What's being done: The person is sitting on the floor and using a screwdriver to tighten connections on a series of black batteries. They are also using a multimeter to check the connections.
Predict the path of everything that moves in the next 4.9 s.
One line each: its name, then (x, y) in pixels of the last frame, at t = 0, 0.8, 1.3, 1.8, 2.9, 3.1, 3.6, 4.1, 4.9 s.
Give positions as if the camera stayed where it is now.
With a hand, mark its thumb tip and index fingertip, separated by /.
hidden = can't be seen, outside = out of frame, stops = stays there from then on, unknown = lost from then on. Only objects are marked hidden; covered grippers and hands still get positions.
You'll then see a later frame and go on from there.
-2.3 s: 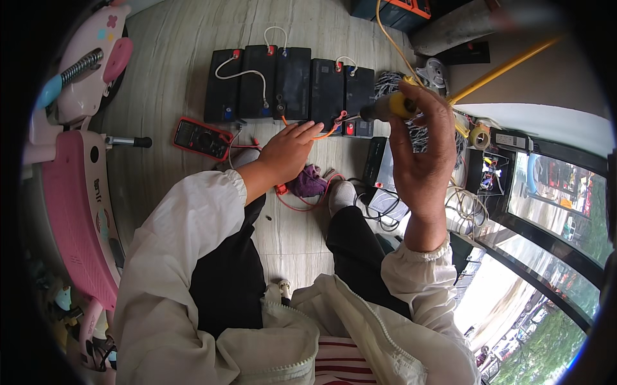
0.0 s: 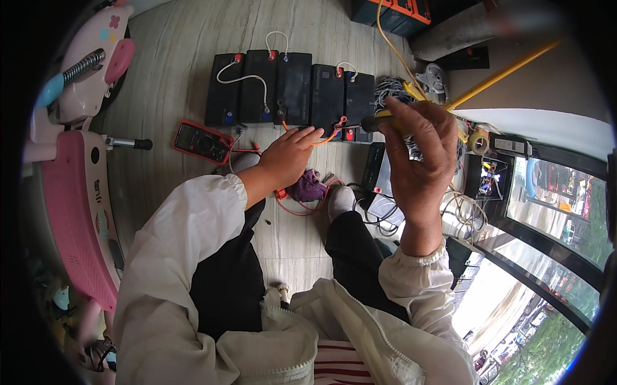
right hand: (382, 130)/(396, 99) (384, 128)/(393, 100) (395, 129)/(399, 97) (386, 131)/(390, 94) (382, 131)/(390, 102) (383, 131)/(392, 101) (383, 129)/(391, 98) (385, 129)/(389, 102) (394, 127)/(404, 104)

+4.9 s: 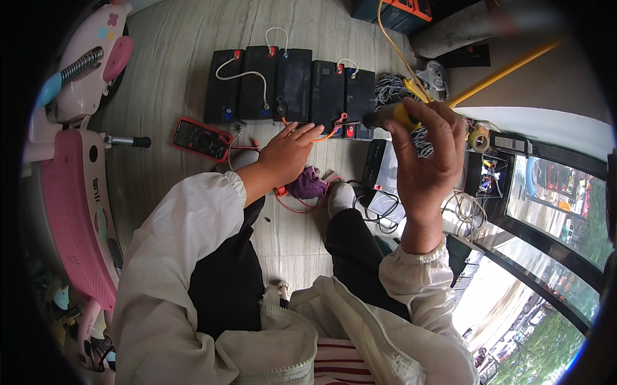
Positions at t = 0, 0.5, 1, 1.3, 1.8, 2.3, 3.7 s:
right hand: (396, 124)/(407, 101) (396, 125)/(404, 100) (401, 126)/(407, 91) (390, 126)/(402, 96) (393, 127)/(399, 97) (395, 121)/(409, 92) (388, 127)/(394, 94)

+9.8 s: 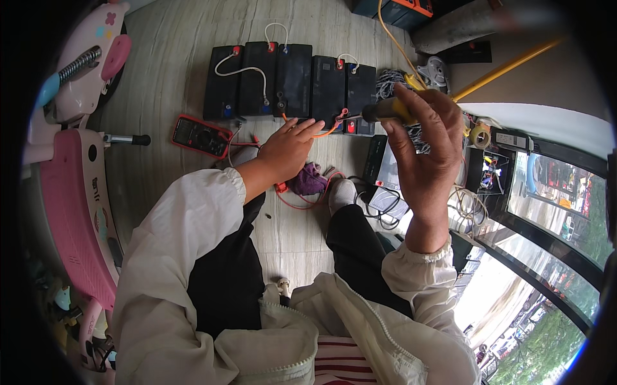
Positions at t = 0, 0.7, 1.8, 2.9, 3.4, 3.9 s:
right hand: (386, 124)/(399, 88) (400, 124)/(405, 93) (399, 124)/(404, 91) (399, 121)/(407, 87) (396, 122)/(406, 88) (396, 125)/(402, 91)

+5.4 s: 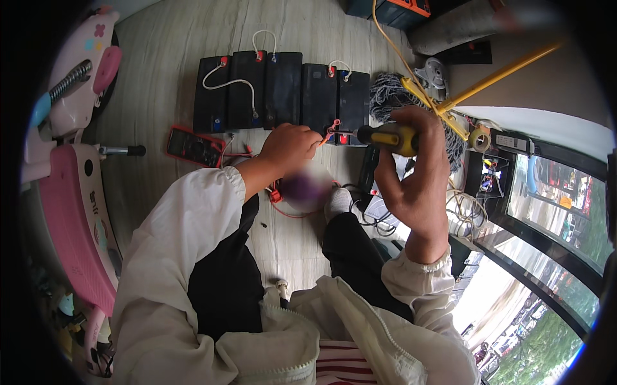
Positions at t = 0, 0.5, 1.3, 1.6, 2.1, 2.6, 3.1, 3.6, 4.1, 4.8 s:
yellow and black screwdriver: (376, 136) (380, 139) (381, 133) (381, 134) (394, 135) (377, 135) (400, 139) (501, 152) (445, 143) (413, 143)
orange jumper wire: (324, 141) hidden hidden hidden hidden (303, 147) (303, 147) (303, 147) (272, 140) (311, 155)
left hand: (314, 145)/(318, 140) (328, 135)/(330, 128) (327, 135)/(330, 128) (328, 135)/(331, 128) (331, 135)/(332, 130) (282, 146)/(284, 140) (290, 141)/(292, 140) (270, 131)/(273, 131) (278, 174)/(275, 174) (325, 136)/(327, 128)
right hand: (386, 149)/(397, 115) (381, 145)/(405, 124) (386, 147)/(403, 118) (389, 148)/(401, 122) (408, 146)/(428, 123) (431, 129)/(445, 113) (468, 134)/(470, 124) (512, 169)/(529, 169) (498, 151)/(498, 143) (444, 151)/(466, 138)

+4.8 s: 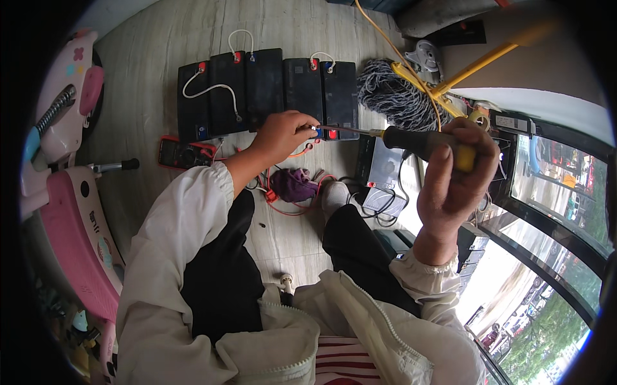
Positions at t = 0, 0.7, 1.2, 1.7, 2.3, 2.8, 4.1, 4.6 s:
yellow and black screwdriver: (399, 139) (405, 135) (378, 139) (367, 145) (382, 127) (359, 133) (353, 129) (345, 132)
small terminal screw: (313, 127) hidden hidden hidden hidden hidden (297, 145) (292, 147)
left hand: (312, 132)/(315, 124) (285, 126)/(291, 118) (296, 126)/(297, 116) (295, 126)/(300, 116) (318, 128)/(318, 124) (313, 129)/(317, 123) (288, 155)/(309, 135) (288, 153)/(308, 135)
right hand: (435, 146)/(459, 129) (384, 153)/(408, 125) (365, 158)/(389, 124) (355, 162)/(372, 120) (373, 147)/(394, 107) (351, 147)/(370, 115) (361, 126)/(371, 100) (353, 131)/(361, 103)

